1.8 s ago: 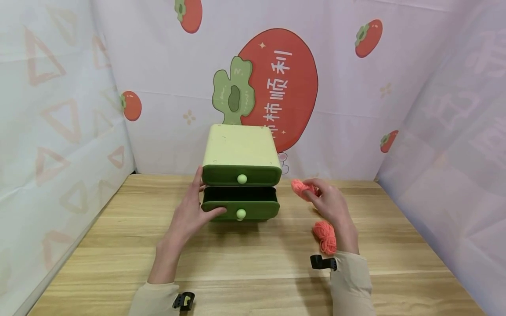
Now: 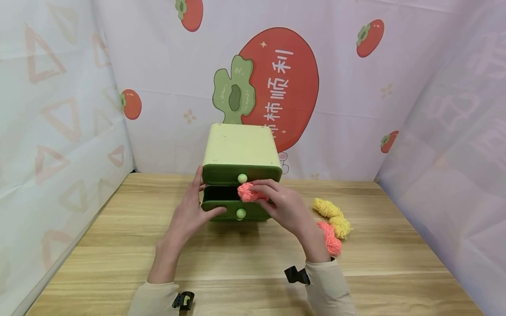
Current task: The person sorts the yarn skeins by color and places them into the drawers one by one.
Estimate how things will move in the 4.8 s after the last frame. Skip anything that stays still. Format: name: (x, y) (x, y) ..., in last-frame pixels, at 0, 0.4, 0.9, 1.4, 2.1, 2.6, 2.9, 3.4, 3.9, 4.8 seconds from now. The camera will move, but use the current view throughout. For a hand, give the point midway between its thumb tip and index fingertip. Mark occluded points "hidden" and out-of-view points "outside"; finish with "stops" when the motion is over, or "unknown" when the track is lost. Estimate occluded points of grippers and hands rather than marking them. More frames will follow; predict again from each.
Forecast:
right hand: (253, 197) (251, 195) (249, 195) (252, 198) (279, 194) (288, 195) (290, 197) (304, 213) (315, 221) (321, 234)

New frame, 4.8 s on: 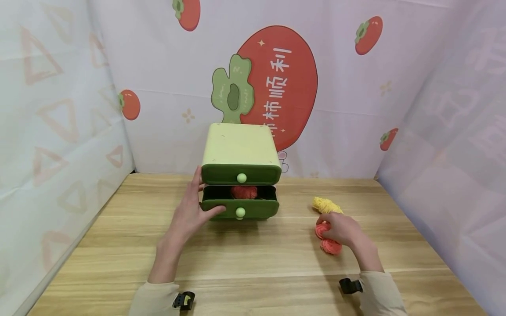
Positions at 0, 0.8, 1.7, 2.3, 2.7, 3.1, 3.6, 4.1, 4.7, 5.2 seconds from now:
coral pink yarn skein: (327, 238) (318, 227) (296, 208) (276, 196) (259, 194) (246, 193) (243, 194) (242, 194) (243, 195) (247, 195)
right hand: (321, 233) (312, 220) (290, 202) (272, 192) (259, 192) (252, 192) (246, 205) (241, 204) (246, 199) (236, 218)

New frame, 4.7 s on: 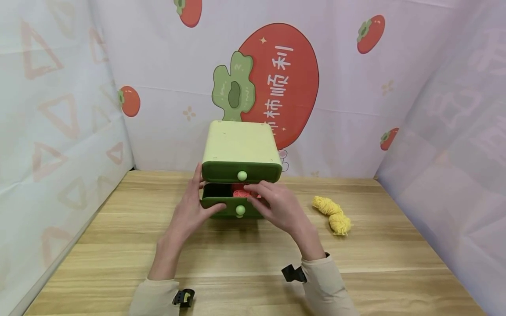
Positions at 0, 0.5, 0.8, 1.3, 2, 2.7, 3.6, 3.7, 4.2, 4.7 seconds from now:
green drawer with round knob: (240, 206) (240, 206) (240, 206) (240, 205) (240, 197) (240, 191) stops
right hand: (246, 197) (236, 216) (238, 216) (240, 212) (240, 203) (240, 196) (239, 201) (238, 206) (237, 219) (237, 217)

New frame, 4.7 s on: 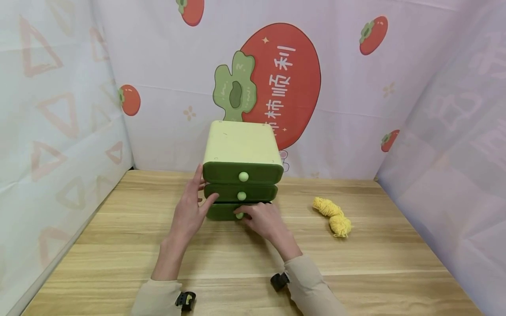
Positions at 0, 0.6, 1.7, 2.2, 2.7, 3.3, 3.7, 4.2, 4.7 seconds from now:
green drawer with round knob: (240, 212) (240, 215) (239, 219) (238, 225) stops
right hand: (238, 217) (239, 219) (238, 225) (237, 231) (238, 234) (237, 236) (243, 229) (263, 214) (283, 202)

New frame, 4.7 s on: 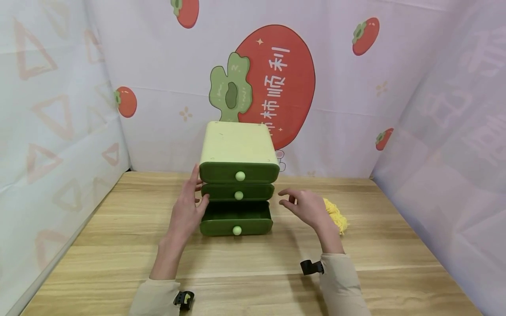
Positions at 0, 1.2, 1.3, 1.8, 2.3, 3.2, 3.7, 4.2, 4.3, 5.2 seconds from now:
long yellow yarn skein: (329, 206) (321, 203) (321, 203) (320, 208) (319, 211) (311, 200) (301, 197) (287, 198) (284, 197) (261, 207)
right hand: (280, 201) (318, 205) (319, 204) (322, 206) (320, 208) (312, 197) (302, 197) (289, 197) (286, 198) (263, 207)

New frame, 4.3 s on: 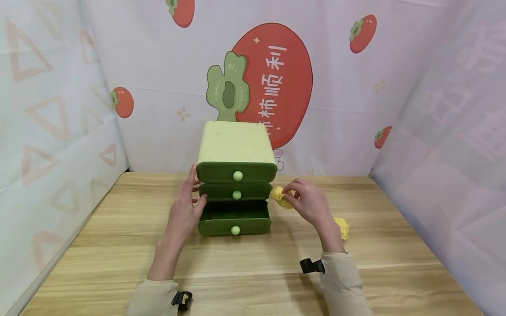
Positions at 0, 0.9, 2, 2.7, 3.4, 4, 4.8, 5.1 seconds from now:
long yellow yarn skein: (282, 197) (259, 207) (247, 212) stops
right hand: (285, 197) (261, 207) (248, 211) (266, 204) (295, 198) (315, 202) (332, 224) (330, 224)

